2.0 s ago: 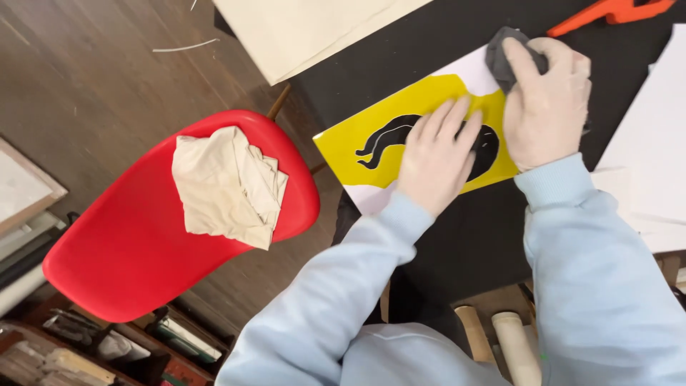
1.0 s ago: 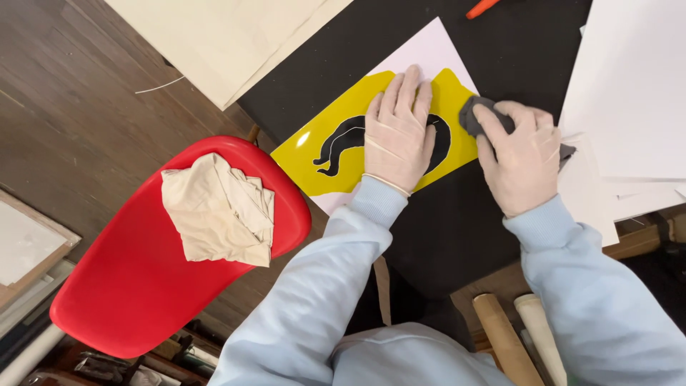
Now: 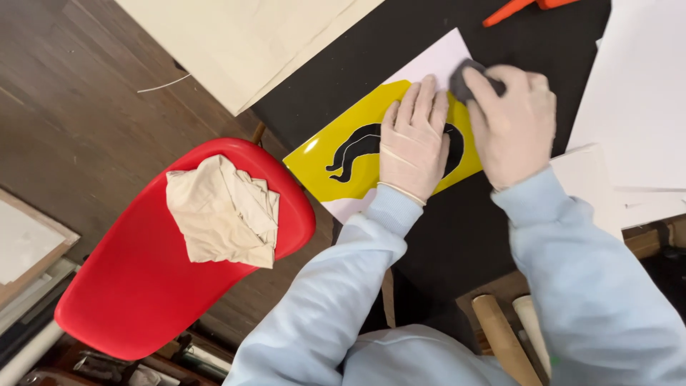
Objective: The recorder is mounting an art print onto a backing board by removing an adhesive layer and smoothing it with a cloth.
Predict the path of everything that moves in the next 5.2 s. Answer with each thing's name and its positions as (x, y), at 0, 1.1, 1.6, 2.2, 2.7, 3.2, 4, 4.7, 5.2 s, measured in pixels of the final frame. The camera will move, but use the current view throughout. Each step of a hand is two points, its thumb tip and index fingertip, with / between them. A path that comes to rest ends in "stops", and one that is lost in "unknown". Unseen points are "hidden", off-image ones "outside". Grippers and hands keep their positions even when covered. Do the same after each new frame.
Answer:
dark grey cloth: (468, 80) (495, 125) (503, 144) (473, 83) (495, 151) (463, 81) (461, 49) (470, 92) (454, 69)
right hand: (477, 98)/(467, 76) (490, 149)/(497, 117) (502, 162)/(508, 134) (477, 100)/(473, 74) (496, 170)/(496, 146) (472, 100)/(473, 72) (472, 79)/(461, 51) (473, 111)/(472, 76) (458, 88)/(458, 57)

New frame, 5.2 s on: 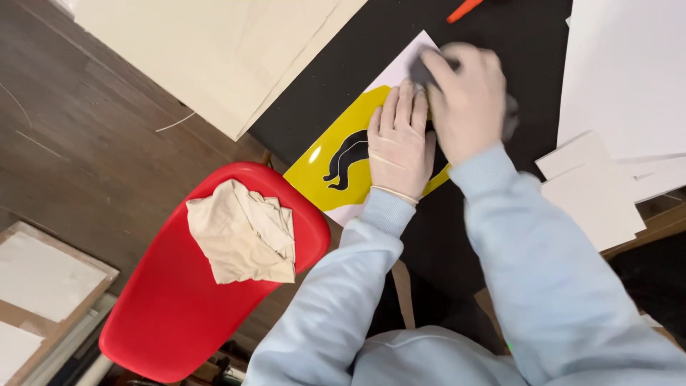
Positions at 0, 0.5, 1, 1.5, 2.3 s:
dark grey cloth: (424, 68) (453, 92) (477, 110) (503, 183) (523, 242)
yellow and black art print: (386, 132) (386, 132) (386, 132) (386, 132) (404, 135)
left hand: (427, 136)/(420, 87) (437, 138)/(424, 89) (444, 141)/(435, 95) (446, 143)/(439, 101) (351, 217)/(327, 203)
right hand: (433, 85)/(427, 56) (457, 110)/(453, 77) (477, 130)/(477, 102) (501, 201)/(511, 169) (403, 242)/(406, 208)

